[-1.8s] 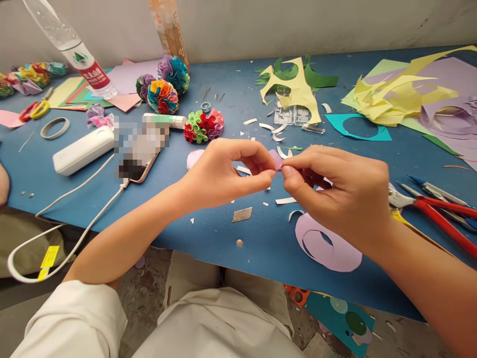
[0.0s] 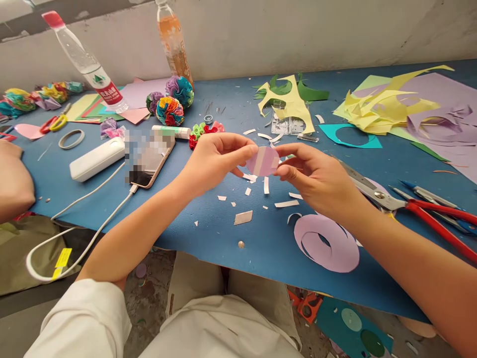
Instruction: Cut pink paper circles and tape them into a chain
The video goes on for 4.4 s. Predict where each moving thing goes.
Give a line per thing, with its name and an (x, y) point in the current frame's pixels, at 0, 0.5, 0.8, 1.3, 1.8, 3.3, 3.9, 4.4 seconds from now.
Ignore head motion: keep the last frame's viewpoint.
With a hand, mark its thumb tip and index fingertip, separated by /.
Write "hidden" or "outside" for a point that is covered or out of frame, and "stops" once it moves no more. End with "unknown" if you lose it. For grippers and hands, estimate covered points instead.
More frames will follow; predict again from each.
small pink paper circle: (262, 161) (273, 162) (275, 162) (276, 168) (277, 167) (269, 149) (274, 169) (267, 165)
left hand: (259, 148)/(258, 156) (269, 162)/(269, 167) (274, 164)/(274, 169) (280, 166)/(274, 174) (281, 167)/(273, 174) (258, 138)/(257, 143) (272, 167)/(271, 170) (267, 170)/(272, 171)
right hand: (269, 163)/(265, 157) (276, 166)/(266, 174) (277, 167)/(268, 176) (279, 168)/(271, 176) (281, 168)/(270, 178) (278, 156)/(272, 162) (280, 168)/(270, 173) (274, 173)/(266, 179)

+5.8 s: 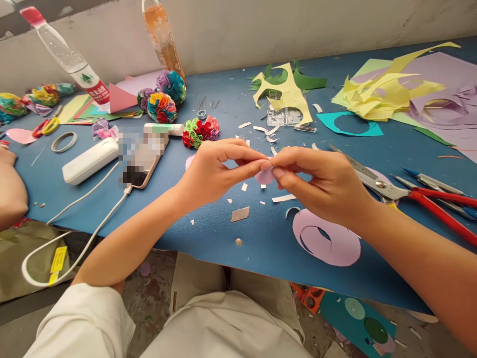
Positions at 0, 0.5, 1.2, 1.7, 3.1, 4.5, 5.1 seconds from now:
small pink paper circle: (265, 173) (266, 174) (267, 175) (265, 174) (251, 168) (259, 170) (256, 163)
left hand: (272, 162)/(273, 167) (274, 164)/(272, 169) (273, 163)/(272, 169) (263, 163)/(268, 172) (255, 151)/(253, 158) (259, 154)/(259, 161) (243, 140)/(244, 149)
right hand: (275, 170)/(263, 179) (274, 170)/(266, 180) (278, 168)/(267, 181) (271, 171)/(264, 181) (266, 166)/(262, 174) (265, 158)/(265, 164) (264, 151)/(267, 160)

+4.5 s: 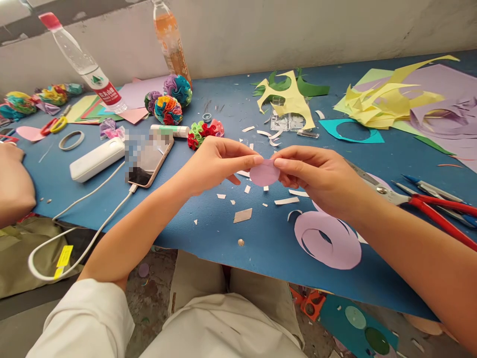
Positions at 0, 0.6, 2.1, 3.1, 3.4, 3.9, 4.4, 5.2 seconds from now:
small pink paper circle: (264, 173) (261, 166) (201, 162) (199, 162) (200, 163) (200, 163) (202, 163) hidden
left hand: (264, 157)/(264, 164) (249, 144)/(250, 152) (194, 162)/(201, 163) (193, 153)/(196, 157) (195, 162)/(200, 162) (199, 167)/(202, 167) (198, 169)/(202, 171) (223, 188)/(216, 146)
right hand: (270, 161)/(270, 167) (269, 155)/(272, 163) (207, 162)/(208, 163) (203, 150)/(204, 155) (206, 156)/(204, 159) (210, 161)/(209, 165) (213, 167)/(215, 171) (240, 132)/(242, 144)

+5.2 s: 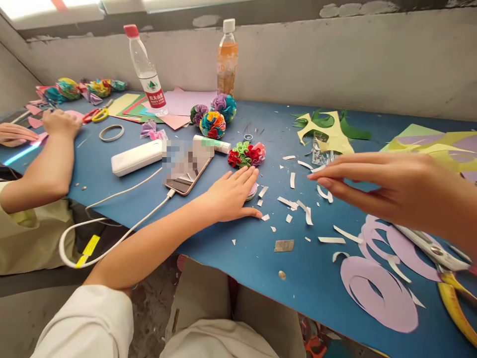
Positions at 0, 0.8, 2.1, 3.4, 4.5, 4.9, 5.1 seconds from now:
stack of multicolored paper circles: (250, 191) (254, 181) (279, 229) (322, 267) (314, 262) (306, 250) (307, 254)
left hand: (262, 215)/(258, 170) (260, 196)/(268, 171) (281, 248)/(312, 228) (336, 280)/(357, 268) (325, 276)/(329, 254) (320, 267)/(323, 247) (319, 270)/(320, 253)
right hand: (322, 175)/(310, 183) (392, 227)/(378, 225) (366, 232)/(350, 231) (334, 270)/(338, 265) (330, 268)/(322, 257) (333, 254)/(332, 251) (334, 261)/(325, 266)

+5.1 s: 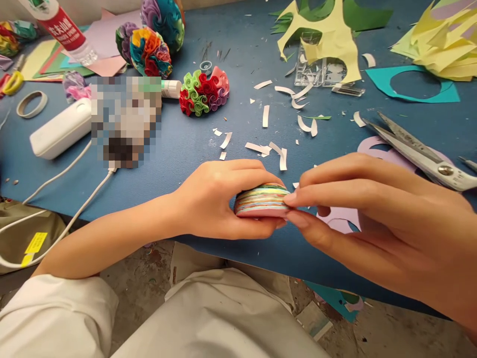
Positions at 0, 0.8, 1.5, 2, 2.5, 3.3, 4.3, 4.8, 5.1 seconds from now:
stack of multicolored paper circles: (262, 201) (261, 216) (260, 219) (261, 216) (267, 197) (324, 128) (260, 45) (234, 55) (234, 55)
left hand: (279, 217)/(284, 196) (273, 230)/(267, 220) (272, 235)/(257, 225) (270, 231)/(264, 220) (265, 210)/(287, 194) (264, 150)/(262, 127) (267, 168)/(255, 127) (257, 141)/(256, 117) (236, 112)/(251, 114)
right hand: (292, 202)/(278, 211) (290, 219)/(286, 226) (284, 220)/(300, 226) (297, 207)/(298, 215) (331, 170)/(331, 198) (326, 139)/(321, 114) (250, 56)/(261, 23) (236, 77)/(236, 62) (294, 196)/(284, 182)

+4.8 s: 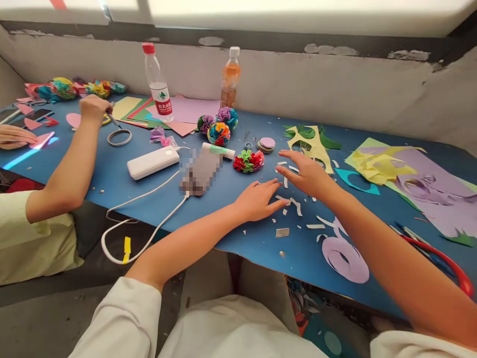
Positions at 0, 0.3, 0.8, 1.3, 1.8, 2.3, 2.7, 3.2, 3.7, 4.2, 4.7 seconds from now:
large scissors with red and yellow handles: (425, 254) (425, 254) (425, 254) (425, 254) (425, 254) (425, 254) (425, 254) (397, 246) (437, 248) outside outside
pink spiral paper offcut: (345, 260) (345, 260) (345, 260) (345, 260) (345, 260) (345, 260) (345, 260) (345, 260) (345, 260) (382, 281) (376, 278)
pink paper offcut with round holes: (341, 228) (341, 228) (341, 228) (341, 228) (341, 228) (341, 228) (341, 228) (341, 228) (341, 228) (396, 251) (395, 243)
left hand: (287, 200)/(281, 183) (276, 182)/(280, 182) (263, 239)/(263, 210) (282, 222)/(263, 184) (303, 180)/(298, 170) unknown
right hand: (275, 164)/(272, 154) (309, 235)/(300, 226) (309, 271)/(295, 251) (318, 284)/(305, 263) (348, 295)/(336, 295) (256, 166)/(250, 165) (334, 198)/(326, 191) (401, 263)/(397, 243) (436, 265)/(430, 253) outside (378, 256)/(370, 232)

